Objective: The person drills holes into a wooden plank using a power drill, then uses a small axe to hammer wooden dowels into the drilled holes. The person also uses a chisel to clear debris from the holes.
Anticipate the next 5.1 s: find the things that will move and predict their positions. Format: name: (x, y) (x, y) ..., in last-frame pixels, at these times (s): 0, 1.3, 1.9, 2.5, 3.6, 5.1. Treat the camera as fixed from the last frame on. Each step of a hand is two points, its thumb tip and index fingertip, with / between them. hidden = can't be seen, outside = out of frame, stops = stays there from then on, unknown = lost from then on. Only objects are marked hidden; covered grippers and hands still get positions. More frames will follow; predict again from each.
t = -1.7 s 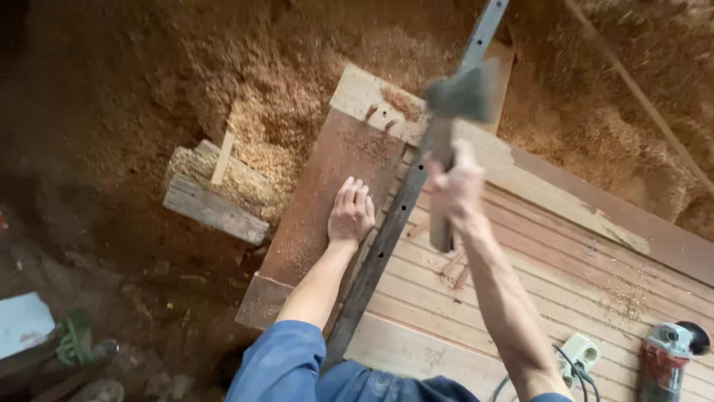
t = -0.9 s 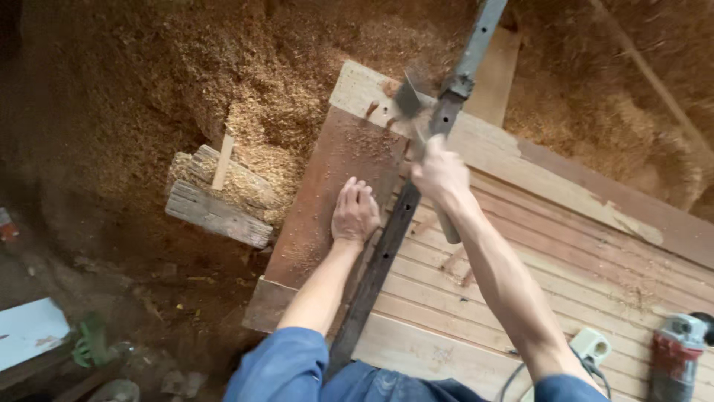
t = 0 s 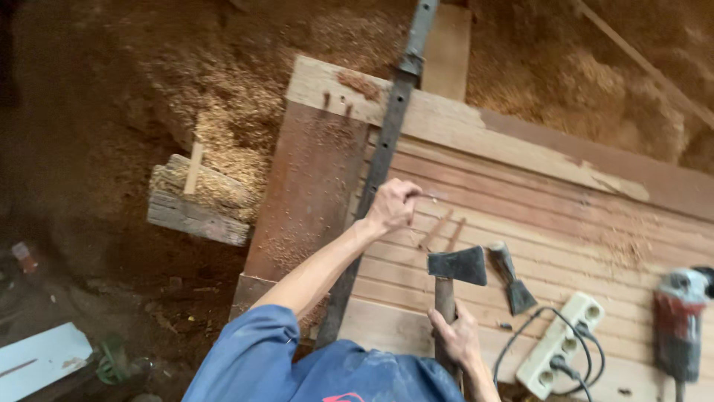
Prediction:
small axe with wooden handle: (446, 296) (360, 110) (391, 47) (386, 51) (353, 91) (357, 131)
wooden dowel: (422, 195) (337, 91) (309, 84) stops
left hand: (410, 192)/(415, 183) (348, 96)/(346, 100) (317, 170)/(308, 149) (306, 185)/(302, 168) (306, 186)/(304, 169) (302, 180)/(299, 167)
right hand: (432, 310)/(439, 308) (351, 125)/(369, 116) (362, 83)/(376, 77) (350, 82)/(369, 71) (329, 108)/(344, 102) (342, 143)/(353, 141)

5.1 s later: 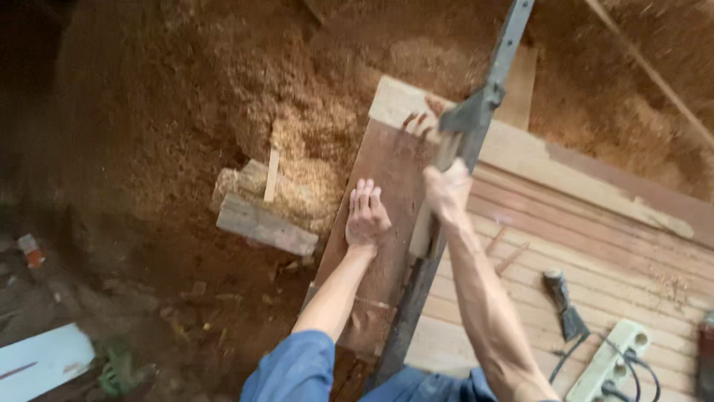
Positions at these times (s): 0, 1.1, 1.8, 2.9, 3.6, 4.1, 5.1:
small axe with wooden handle: (444, 160) (450, 136) (450, 322) (485, 339) (516, 350) stops
long metal bar clamp: (435, 240) (435, 240) (435, 240) (435, 240) (423, 275) (419, 251) (433, 198)
left hand: (377, 201)/(375, 188) (376, 202)/(375, 190) (309, 269)/(309, 258) (337, 354)/(318, 336) (383, 375)/(367, 345) (378, 373)/(362, 345) (344, 338)/(338, 320)
right hand: (432, 171)/(438, 169) (422, 147)/(436, 142) (438, 336)/(448, 326) (461, 346)/(467, 334) outside outside outside

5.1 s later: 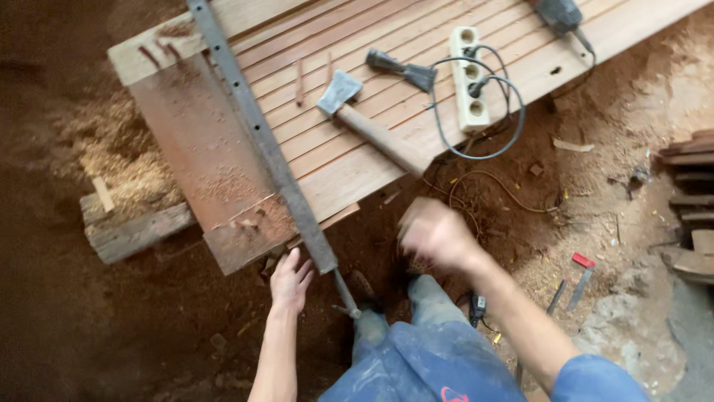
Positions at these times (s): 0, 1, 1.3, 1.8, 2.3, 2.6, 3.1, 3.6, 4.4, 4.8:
small axe with wooden handle: (366, 125) (362, 118) (355, 119) (391, 134) (420, 114) (431, 154) (431, 154) (431, 154) (431, 154) (395, 113)
wooden dowel: (299, 83) (299, 83) (299, 83) (299, 83) (271, 96) (294, 106) (519, 217) (481, 314) hidden hidden
wooden dowel: (329, 67) (329, 67) (329, 67) (329, 67) (288, 100) (299, 113) (510, 222) (484, 316) hidden hidden
wide dark chisel: (402, 69) (402, 69) (402, 69) (402, 69) (402, 69) (388, 117) (504, 220) (468, 322) (492, 287) (492, 287)
white power strip: (469, 78) (512, 230) (494, 222) (494, 235) (494, 247) (494, 253) stops
left hand: (293, 253)/(291, 252) (407, 137)/(365, 145) (397, 147)/(366, 150) (407, 174)/(386, 151) (302, 111)/(277, 81) (305, 124)/(286, 114) (487, 238)/(492, 224) (491, 321)/(485, 308) (488, 179)/(498, 174) (418, 127)/(403, 98)
right hand: (421, 236)/(418, 238) (539, 216)/(534, 218) (512, 209)/(509, 210) (381, 142)/(384, 139) (390, 92)/(402, 79) (372, 91)/(375, 101) (503, 217)/(486, 221) (474, 302)/(467, 308) (479, 286)/(474, 291) (514, 144)/(520, 142)

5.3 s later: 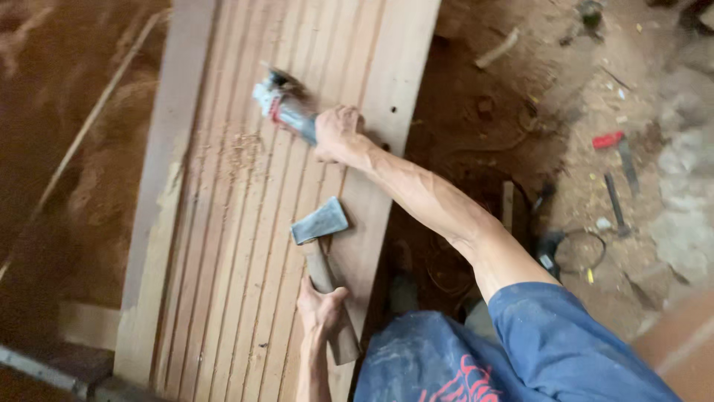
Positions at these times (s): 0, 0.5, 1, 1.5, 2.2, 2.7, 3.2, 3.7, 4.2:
small axe with wooden handle: (321, 268) (373, 290) (476, 241) (504, 189) (497, 186) stops
long metal bar clamp: (73, 382) (73, 382) (73, 382) (73, 382) (73, 382) (243, 386) (243, 381) outside (212, 377)
red and grey angle grinder: (296, 114) (488, 226) (535, 209) (519, 190) (519, 190) (519, 190) hidden hidden hidden
left hand: (342, 288)/(321, 274) (397, 325)/(387, 307) (496, 250)/(477, 248) (520, 199)/(497, 188) (389, 327)/(379, 326) outside (397, 401)/(403, 393) outside/(342, 396) (336, 382)/(346, 375)
right hand: (323, 154)/(334, 124) (477, 272)/(475, 254) (517, 230)/(534, 223) (507, 251)/(515, 245) (444, 270)/(439, 261) outside/(408, 401) (435, 392)/(427, 376) outside outside

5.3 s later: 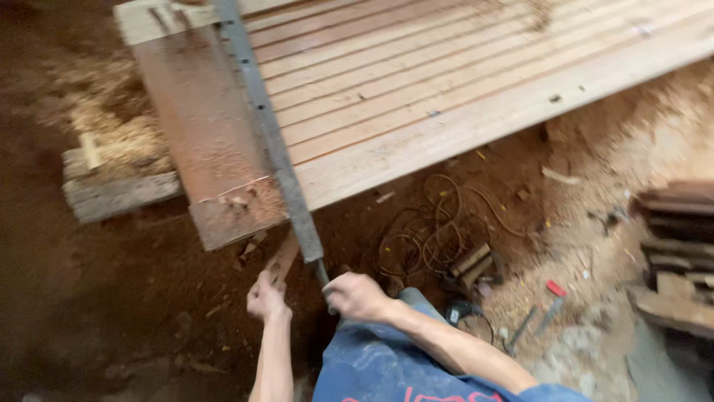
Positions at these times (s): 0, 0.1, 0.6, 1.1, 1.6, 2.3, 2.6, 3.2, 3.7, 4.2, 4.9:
long metal bar clamp: (257, 95) (264, 95) (240, 77) (266, 62) (261, 55) (273, 81) (297, 112) (308, 152) (339, 217) (397, 282) (393, 374)
short wooden block with holes: (282, 259) (260, 272) (335, 165) (344, 135) (344, 135) (344, 135) (344, 135) (344, 135) hidden hidden hidden
left hand: (265, 275)/(264, 281) (256, 285)/(250, 292) (332, 226)/(289, 224) (331, 233)/(313, 223) (350, 230)/(321, 222) (308, 174)/(294, 170) (334, 199)/(320, 196) (353, 261)/(332, 259) (429, 290)/(407, 298) (461, 288)/(447, 305) (429, 348)/(431, 392)
right hand: (332, 301)/(328, 292) (341, 279)/(339, 265) (325, 167)/(325, 161) (285, 102)/(290, 97) (245, 62)/(250, 62) (277, 105)/(283, 112) (270, 50)/(273, 60) (278, 61)/(273, 74) (270, 167)/(272, 172) (354, 284)/(361, 286) (421, 347)/(412, 346)

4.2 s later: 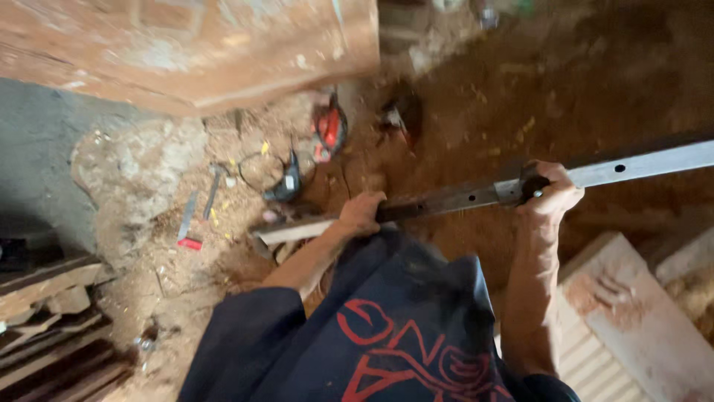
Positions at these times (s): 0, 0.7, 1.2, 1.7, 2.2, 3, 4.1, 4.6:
long metal bar clamp: (469, 199) (464, 96) (411, 138) (399, 157) (333, 123) (257, 59) hidden hidden
short wooden block with holes: hidden hidden hidden hidden hidden hidden (651, 352) (563, 400)
left hand: (379, 228)/(383, 202) (428, 151)/(402, 106) (428, 139)/(403, 118) unknown
right hand: (550, 173)/(536, 175) (409, 146)/(420, 141) (404, 186)/(409, 174) (379, 191)/(377, 175) (334, 175)/(331, 155) (438, 237)/(438, 237) (672, 352)/(691, 397) outside

